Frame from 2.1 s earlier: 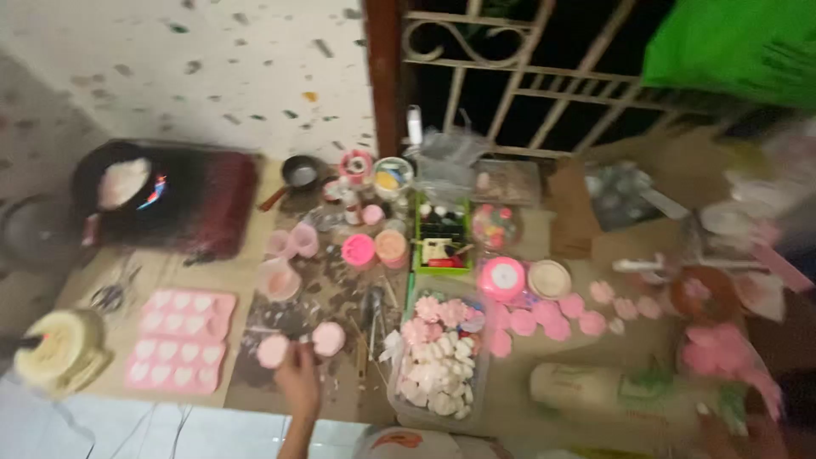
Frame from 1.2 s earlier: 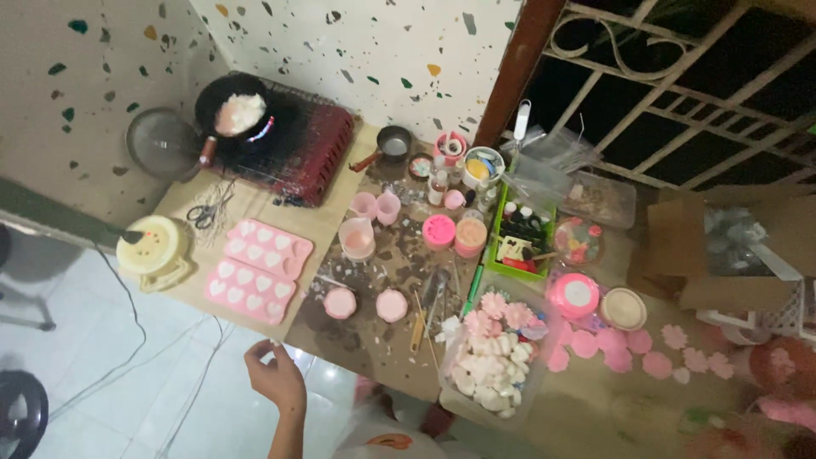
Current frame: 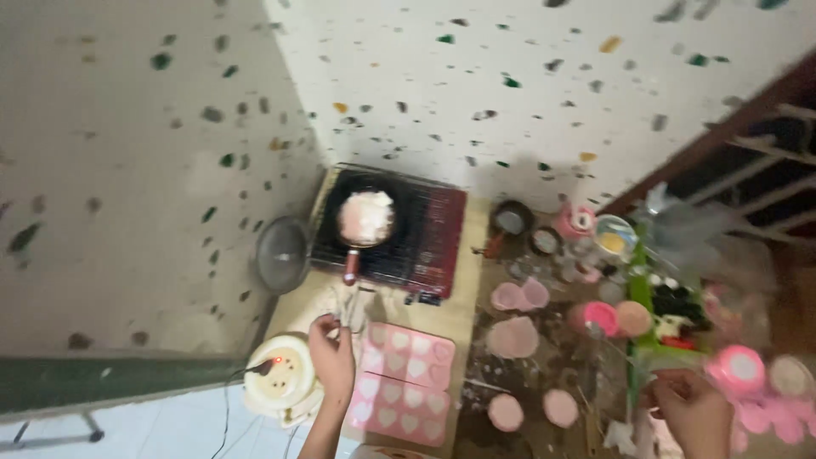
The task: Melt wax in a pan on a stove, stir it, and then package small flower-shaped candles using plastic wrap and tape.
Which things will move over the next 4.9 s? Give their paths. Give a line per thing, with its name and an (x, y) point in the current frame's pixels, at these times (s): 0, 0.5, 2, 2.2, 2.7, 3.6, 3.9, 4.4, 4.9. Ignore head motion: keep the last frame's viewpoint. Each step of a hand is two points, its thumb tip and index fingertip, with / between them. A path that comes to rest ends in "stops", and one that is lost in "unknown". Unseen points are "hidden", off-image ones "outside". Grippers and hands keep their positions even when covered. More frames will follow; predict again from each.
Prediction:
metal spoon: (612, 351) (362, 211) (358, 211) (357, 221) (333, 237) (330, 226) (324, 232) (346, 233) (355, 225)
left hand: (346, 327)/(336, 320) (337, 280)/(315, 267) (331, 280)/(322, 268) stops
right hand: (655, 382)/(652, 375) (389, 223)/(387, 216) (371, 217)/(368, 207) (370, 235)/(368, 225) (352, 249)/(349, 239) (347, 240)/(344, 232) (344, 245)/(341, 237) (363, 250)/(362, 242) (370, 249)/(367, 236)

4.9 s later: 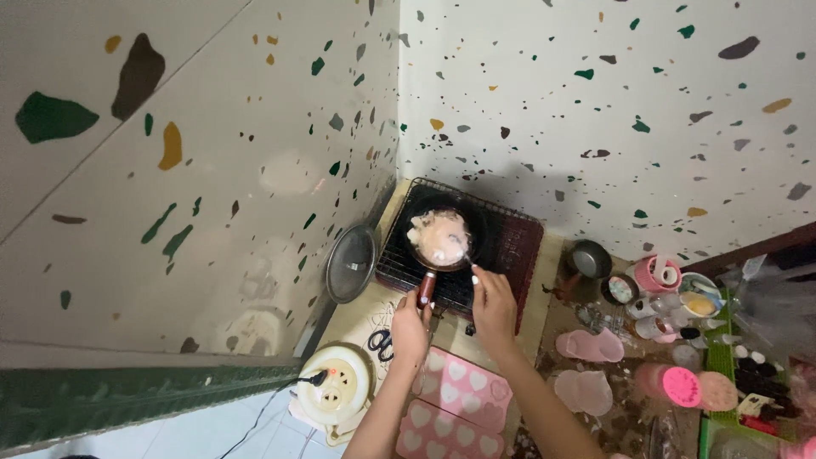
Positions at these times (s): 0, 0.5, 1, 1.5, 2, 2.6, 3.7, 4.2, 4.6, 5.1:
metal spoon: (464, 254) (448, 260) (464, 254) (459, 246) (469, 258) (447, 241) (463, 227) (457, 233) (460, 241) (466, 237)
right hand: (478, 281)/(475, 267) (470, 284)/(466, 271) (479, 275)/(479, 268) (472, 244)/(473, 244) (496, 252)/(485, 255) (464, 259)/(462, 250) (471, 238)/(468, 228) (471, 250)/(469, 243) (473, 250)/(470, 241) (478, 251)/(478, 247)

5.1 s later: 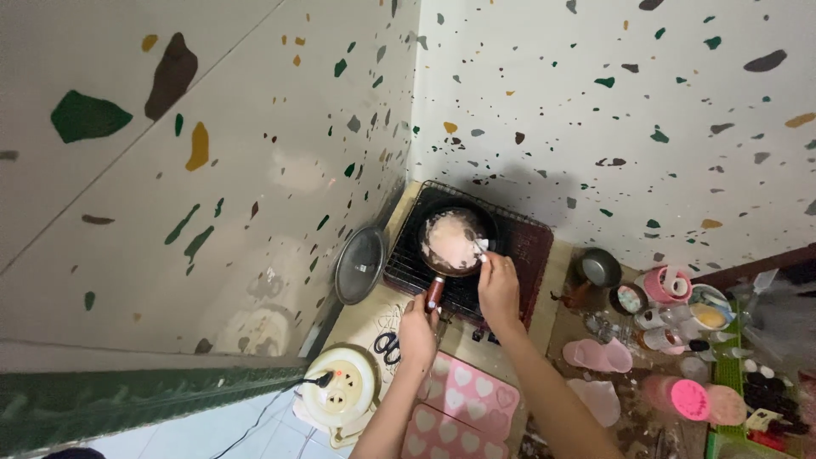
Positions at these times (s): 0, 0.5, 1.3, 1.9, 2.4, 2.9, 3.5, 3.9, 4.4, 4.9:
metal spoon: (476, 244) (474, 244) (483, 240) (476, 241) (490, 252) (463, 241) (467, 245) (483, 225) (456, 241) (483, 241)
right hand: (487, 259)/(487, 254) (490, 252)/(487, 251) (499, 254)/(495, 243) (491, 245)/(491, 242) (521, 239)/(512, 247) (474, 265)/(472, 255) (472, 267)/(473, 257) (501, 239)/(500, 233) (480, 251)/(478, 244) (493, 259)/(493, 252)

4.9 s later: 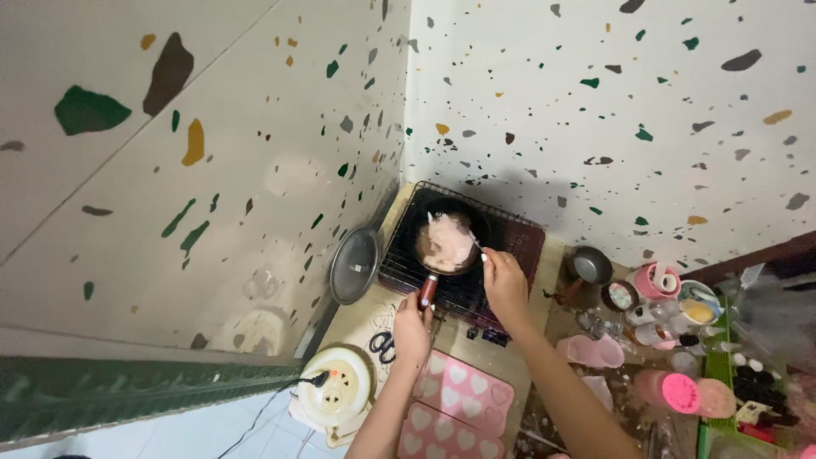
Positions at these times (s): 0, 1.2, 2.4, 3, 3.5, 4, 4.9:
metal spoon: (476, 241) (468, 257) (461, 257) (460, 249) (458, 241) (473, 243) (459, 251)
right hand: (486, 258)/(485, 252) (478, 273)/(478, 266) (472, 266)/(472, 255) (469, 265)/(471, 256) (468, 243)/(468, 240) (491, 233)/(486, 240) (469, 267)/(468, 259)

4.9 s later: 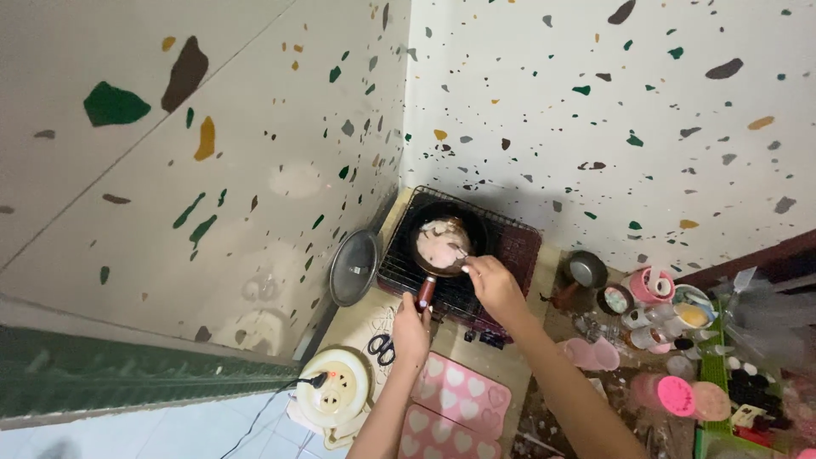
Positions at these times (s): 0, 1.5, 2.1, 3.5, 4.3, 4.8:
metal spoon: (459, 252) (463, 244) (473, 247) (579, 401) (579, 401) hidden
left hand: (426, 308)/(415, 305) (428, 310)/(416, 304) (429, 309)/(417, 301) (514, 416)/(510, 396) outside outside
right hand: (469, 268)/(469, 260) (472, 250)/(469, 243) (484, 269)/(483, 256) outside outside outside

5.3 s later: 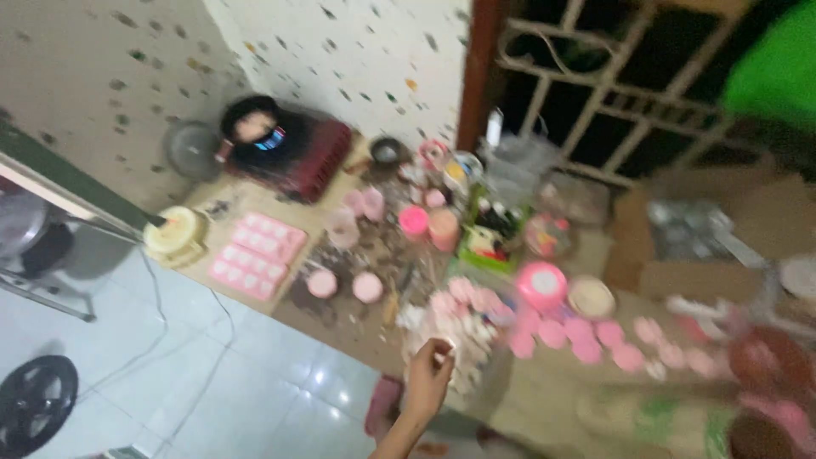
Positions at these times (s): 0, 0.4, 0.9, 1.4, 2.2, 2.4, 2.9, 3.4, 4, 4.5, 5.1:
roll of plastic wrap: (676, 427) outside outside (598, 441) (603, 435) (597, 432) (597, 431) (596, 423) stops
small white heart candle: (655, 370) (655, 370) (655, 370) (655, 370) (655, 370) (655, 370) (655, 370) (655, 370) (649, 372) (656, 391) (653, 420)
left hand: (450, 354)/(449, 349) (566, 406)/(563, 412) (557, 390)/(551, 364) (510, 409)/(506, 379) (510, 397)/(503, 372) (507, 394)/(500, 369) (636, 444)/(634, 420) (667, 437)/(669, 429) (672, 436)/(682, 434) (675, 421)/(687, 415) (663, 415)/(672, 412)
right hand: (786, 412)/(797, 401) outside outside outside (689, 456)/(683, 437) (682, 445)/(677, 435) (677, 437)/(675, 433) (681, 436)/(677, 428) (660, 386)/(659, 366) (651, 400)/(671, 382) (666, 430)/(656, 410)

